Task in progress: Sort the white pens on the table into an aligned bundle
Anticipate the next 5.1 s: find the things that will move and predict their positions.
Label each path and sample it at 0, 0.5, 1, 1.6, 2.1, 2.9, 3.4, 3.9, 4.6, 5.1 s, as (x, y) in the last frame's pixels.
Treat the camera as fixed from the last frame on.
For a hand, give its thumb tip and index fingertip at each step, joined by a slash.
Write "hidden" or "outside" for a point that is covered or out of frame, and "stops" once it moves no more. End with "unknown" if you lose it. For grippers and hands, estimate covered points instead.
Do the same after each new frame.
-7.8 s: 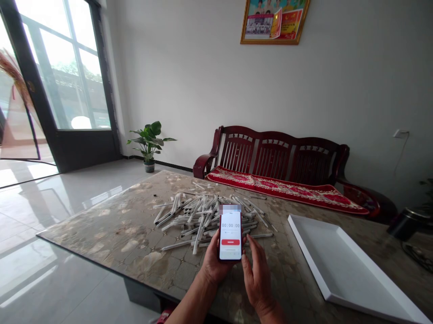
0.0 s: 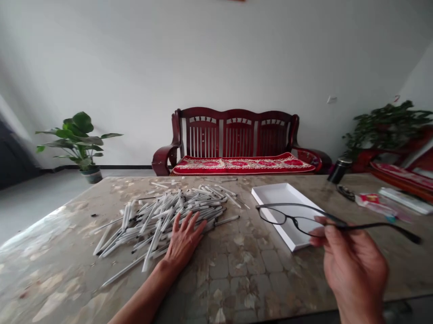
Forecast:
black-framed eyeglasses: (318, 223) (338, 221) (351, 219) stops
white pen with black tip: (227, 221) (227, 221) (227, 221) (227, 221) (226, 214) (231, 205) (224, 206) (222, 209) stops
left hand: (200, 231)/(206, 223) (208, 229)/(217, 221) (217, 220)/(219, 219) (213, 219)/(216, 217) (208, 219)/(212, 218) (227, 236)/(232, 234) (222, 223)/(224, 213) (219, 207)/(218, 209) stops

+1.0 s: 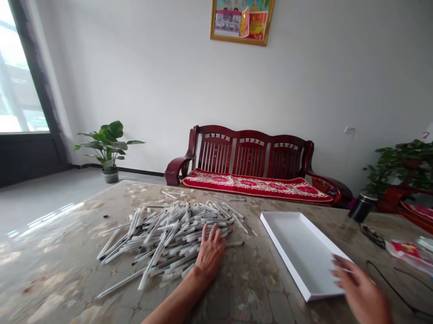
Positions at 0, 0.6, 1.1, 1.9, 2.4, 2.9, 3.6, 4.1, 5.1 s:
white pen with black tip: (233, 245) (233, 245) (232, 239) (238, 230) (230, 229) (229, 233) stops
left hand: (221, 244)/(223, 243) (217, 242)/(220, 240) (212, 241)/(216, 240) (231, 265)/(235, 264) (226, 248)/(229, 237) (225, 230)/(223, 231) stops

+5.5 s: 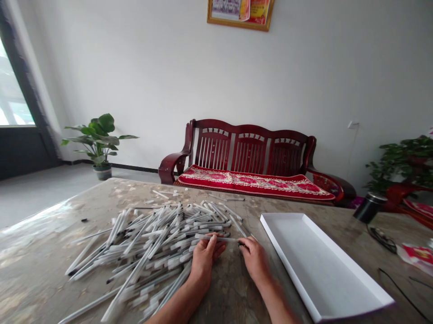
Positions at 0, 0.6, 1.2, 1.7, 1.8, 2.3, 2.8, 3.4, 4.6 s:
white pen with black tip: (223, 238) (219, 239) (218, 239) (216, 239) (223, 242) (248, 239) (243, 236) hidden hidden
white pen with black tip: hidden hidden hidden hidden hidden hidden hidden (217, 238) (236, 231)
thin pen refill: hidden (240, 240) (262, 240) hidden hidden hidden hidden hidden hidden
left hand: (218, 234)/(216, 236) (217, 234)/(216, 235) (217, 235)/(216, 236) (222, 238)/(220, 238) (223, 239)/(221, 238) (226, 255)/(232, 253) (212, 250)/(220, 237) (202, 251)/(211, 242) (211, 263)/(219, 254)
right hand: (243, 246)/(235, 242) (249, 243)/(246, 243) (276, 246)/(273, 251) (238, 250)/(237, 238) (233, 252)/(231, 242) (261, 252)/(258, 249) (252, 246)/(246, 237) (228, 241)/(224, 235) (242, 236)/(241, 238)

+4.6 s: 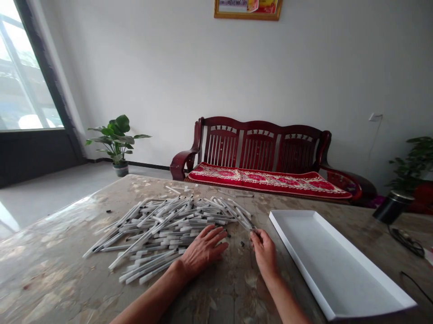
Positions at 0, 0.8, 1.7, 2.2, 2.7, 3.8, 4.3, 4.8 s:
white pen with black tip: (246, 226) (229, 233) (229, 231) (229, 231) (229, 230) (221, 228) (219, 227) (232, 231)
thin pen refill: hidden hidden hidden hidden hidden (235, 231) (244, 236) (243, 236)
left hand: (221, 255)/(229, 247) (228, 231)/(227, 231) (228, 230)/(226, 230) (229, 229)/(226, 229) (229, 229)/(226, 229) (226, 227)/(223, 228) (224, 225)/(221, 227) (233, 233)/(228, 232)
right hand: (252, 231)/(250, 233) (246, 232)/(244, 241) (242, 232)/(240, 243) (242, 233)/(239, 237) (242, 231)/(239, 232) (248, 234)/(245, 236) (257, 238)/(257, 244) (244, 237)/(240, 238)

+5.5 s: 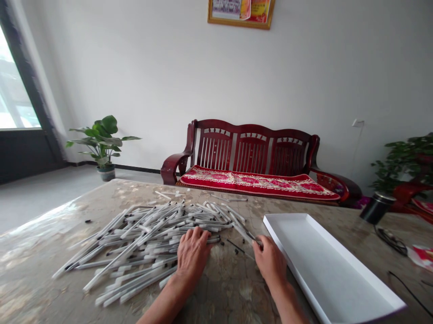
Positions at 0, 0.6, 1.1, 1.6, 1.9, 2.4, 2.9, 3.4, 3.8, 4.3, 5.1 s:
white pen with black tip: (210, 241) (217, 241) (225, 241) (226, 241) (227, 242) (226, 242) (226, 242) (227, 242) (229, 241) (228, 238) (234, 235)
left hand: (208, 244)/(211, 239) (214, 241)/(216, 243) (222, 245)/(222, 247) (224, 248)/(223, 248) (225, 248)/(224, 249) (224, 247)/(222, 248) (224, 247)/(222, 248) (223, 244)/(223, 246) (222, 246)/(226, 246) (220, 243)/(224, 241) (220, 245)/(223, 232)
right hand: (256, 242)/(255, 240) (239, 241)/(234, 247) (237, 241)/(236, 249) (235, 240)/(237, 251) (237, 238)/(238, 250) (237, 238)/(238, 250) (234, 238)/(237, 250) (236, 238)/(237, 249) (239, 238)/(236, 238) (236, 245)/(233, 240) (251, 234)/(249, 235)

